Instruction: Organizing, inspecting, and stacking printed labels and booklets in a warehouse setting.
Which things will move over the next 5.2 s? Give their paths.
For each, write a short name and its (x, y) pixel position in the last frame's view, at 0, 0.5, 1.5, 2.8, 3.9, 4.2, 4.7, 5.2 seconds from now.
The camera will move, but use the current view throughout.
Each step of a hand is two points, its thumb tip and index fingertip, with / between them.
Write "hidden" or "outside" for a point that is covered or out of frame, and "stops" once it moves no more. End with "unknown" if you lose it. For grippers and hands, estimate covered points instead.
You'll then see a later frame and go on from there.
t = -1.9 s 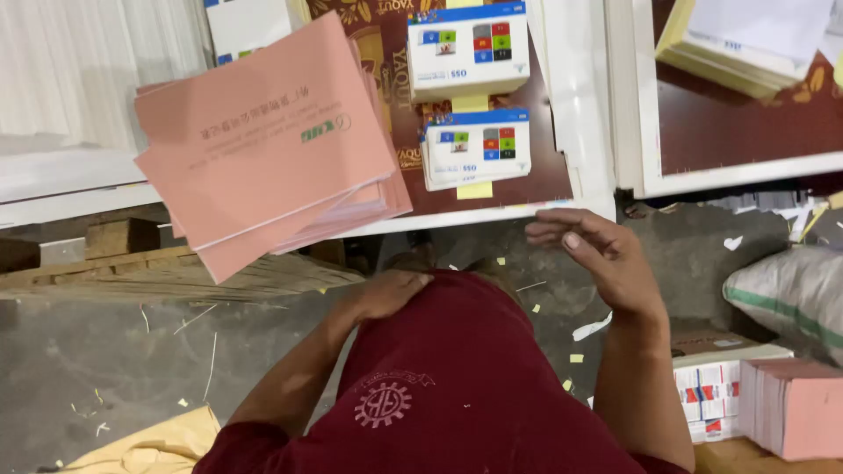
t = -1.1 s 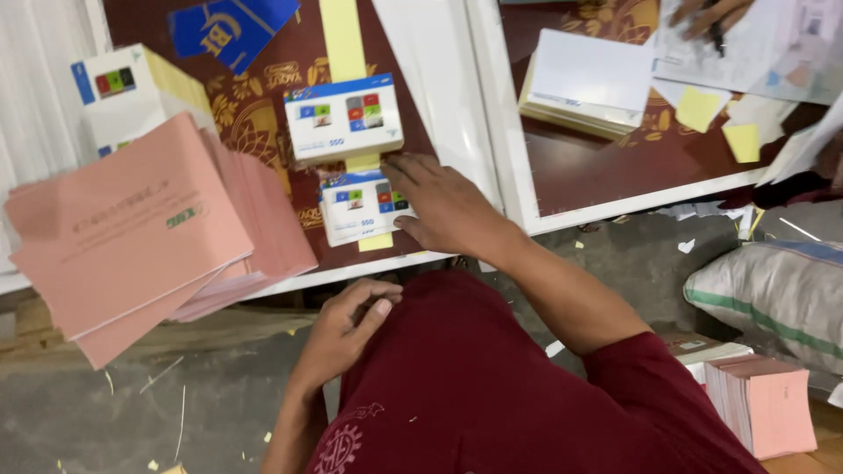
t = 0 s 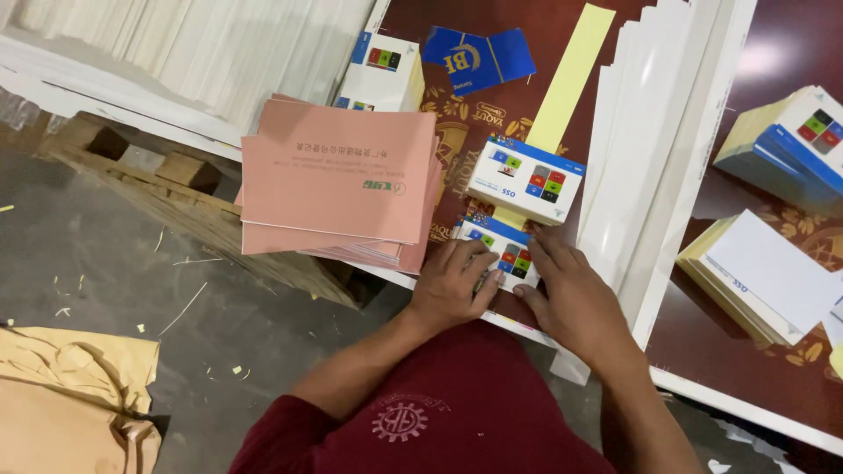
banded bundle of OSS labels: (382, 76) (382, 76) (377, 122) (646, 111) (826, 378) stops
left hand: (498, 273)/(496, 256) (502, 297)/(494, 280) (506, 308)/(498, 297) (532, 286)/(520, 269) (531, 256)/(542, 240) (528, 254)/(538, 238) stops
right hand: (520, 289)/(532, 242) (435, 116)/(362, 72) (413, 137)/(357, 99) (656, 181)/(661, 95) (842, 431)/outside (762, 354)/outside (602, 225)/(616, 185) (633, 236)/(646, 201)

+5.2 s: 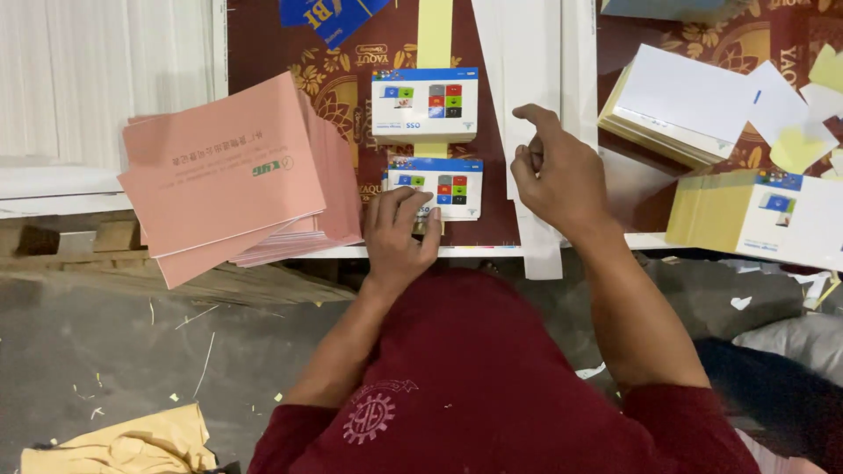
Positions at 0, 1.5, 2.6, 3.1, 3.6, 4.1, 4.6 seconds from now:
white paper sheet: (685, 96) (685, 96) (685, 96) (685, 96) (685, 96) (661, 89) (691, 50)
left hand: (434, 210)/(427, 195) (455, 148)/(453, 119) (420, 206)/(413, 192) (440, 227)/(435, 214) (438, 217)/(436, 205) (433, 219)/(431, 208) (432, 215)/(429, 206)
right hand: (517, 157)/(515, 117) (529, 184)/(525, 158) (460, 183)/(465, 135) (473, 178)/(471, 135) (681, 98)/(705, 33) (666, 124)/(698, 46) (741, 38)/(740, 18)

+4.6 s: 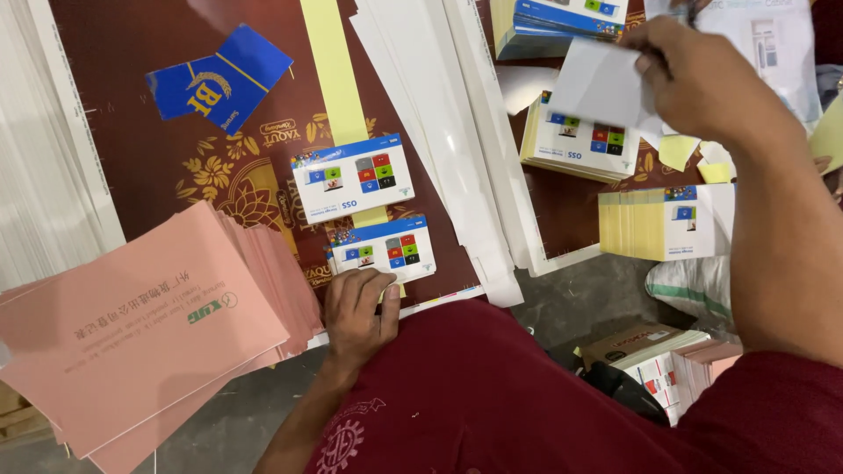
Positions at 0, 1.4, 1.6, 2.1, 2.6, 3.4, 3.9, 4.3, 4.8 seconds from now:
white paper sheet: (599, 82) (588, 20) (571, 16) (594, 34) hidden hidden hidden hidden hidden
batch of yellow-backed OSS labels: (586, 136) (586, 136) (586, 136) (579, 129) (582, 126) (675, 99) (686, 92) (574, 169) (458, 248)
left hand: (394, 284)/(389, 276) (397, 284)/(392, 278) (395, 285)/(390, 278) (392, 284)/(387, 276) (392, 283)/(385, 277) (393, 283)/(387, 278) (394, 282)/(387, 277) (371, 290)/(363, 288) (375, 309)/(367, 301)
right hand: (641, 68)/(636, 49) (647, 16)/(642, 9) (636, 22)/(630, 11) (601, 180)/(602, 102) (602, 174)/(604, 113) (720, 121)/(625, 68) (738, 98)/(690, 62) unknown

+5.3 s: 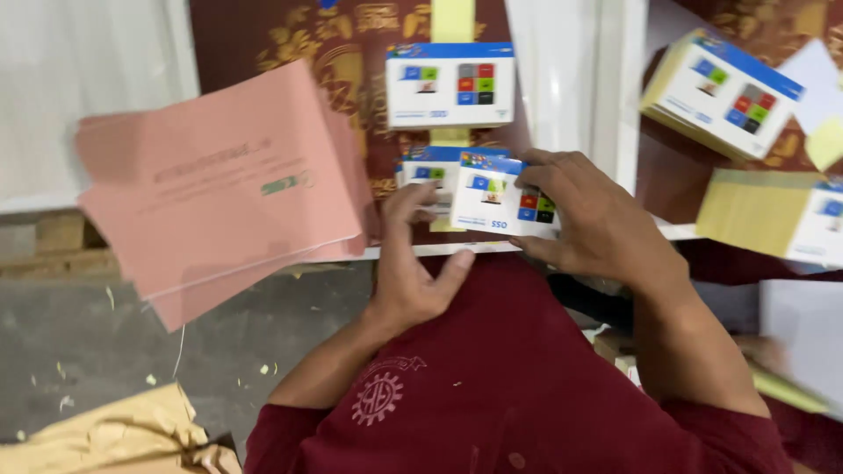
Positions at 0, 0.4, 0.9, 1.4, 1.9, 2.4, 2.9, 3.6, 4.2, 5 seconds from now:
batch of yellow-backed OSS labels: (507, 198) (512, 199) (507, 198) (508, 202) (509, 202) (508, 202) (508, 197) (523, 224) (493, 246) (476, 243)
batch of yellow-backed OSS labels: (728, 95) (728, 95) (728, 95) (723, 71) (736, 65) outside (763, 51) (724, 101) stops
left hand: (465, 248)/(428, 186) (478, 197)/(485, 195) (477, 194)/(481, 193) (477, 196)/(482, 195) (479, 195)/(483, 192) (478, 195)/(482, 192) (477, 192)/(484, 185) (499, 241)/(481, 210) (447, 228)/(456, 226) (437, 225)/(448, 220)
right hand: (529, 243)/(527, 177) (543, 243)/(547, 171) (707, 135)/(742, 53) (691, 124)/(737, 43) (696, 124)/(761, 19) outside (725, 95)/outside (607, 241)/(599, 153) (577, 235)/(555, 207) outside

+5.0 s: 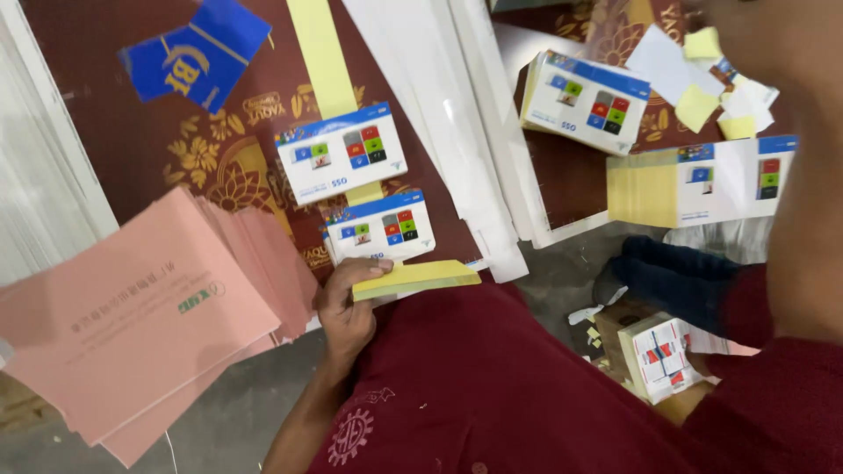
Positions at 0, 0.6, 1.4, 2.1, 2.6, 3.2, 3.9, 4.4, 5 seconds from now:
batch of yellow-backed OSS labels: (416, 279) (418, 280) (395, 272) (383, 241) (386, 247) (392, 258) hidden hidden hidden
left hand: (370, 277)/(376, 271) (372, 282)/(378, 273) (354, 293)/(355, 284) (362, 264)/(316, 218) (365, 271)/(327, 208) (367, 283)/(341, 242) (383, 256)/(356, 231) (379, 247)/(356, 233) (357, 242)/(352, 220)
right hand: outside/(686, 16) outside/(664, 27) (464, 282)/(435, 244) (419, 238)/(402, 183) (417, 246)/(394, 193) (421, 255)/(399, 204) (421, 240)/(404, 206) (410, 237)/(416, 183) (429, 237)/(421, 220)

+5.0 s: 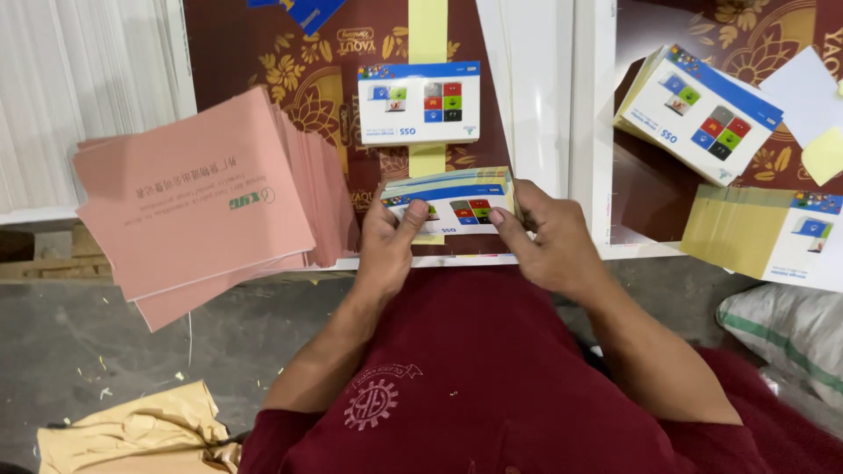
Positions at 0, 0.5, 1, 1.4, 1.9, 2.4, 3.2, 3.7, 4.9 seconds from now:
short stack of OSS labels: (448, 200) (468, 199) (474, 212) (495, 208) (487, 220) (489, 217) (438, 213) (432, 211) (426, 207)
batch of yellow-backed OSS labels: hidden hidden hidden hidden hidden hidden (662, 104) (664, 101) (552, 177)
left hand: (422, 200)/(421, 178) (428, 211)/(425, 192) (429, 216)/(437, 210) (439, 216)/(446, 210) (424, 216)/(436, 212) (430, 224)/(441, 217) (430, 215)/(436, 214) (429, 217)/(439, 214) (425, 209)/(434, 209)
right hand: (497, 214)/(493, 195) (498, 212)/(491, 185) (515, 221)/(500, 210) (523, 200)/(519, 189) (510, 224)/(500, 217) (513, 214)/(506, 204) (652, 172)/(689, 114) (676, 155)/(708, 109) (588, 211)/(599, 169)

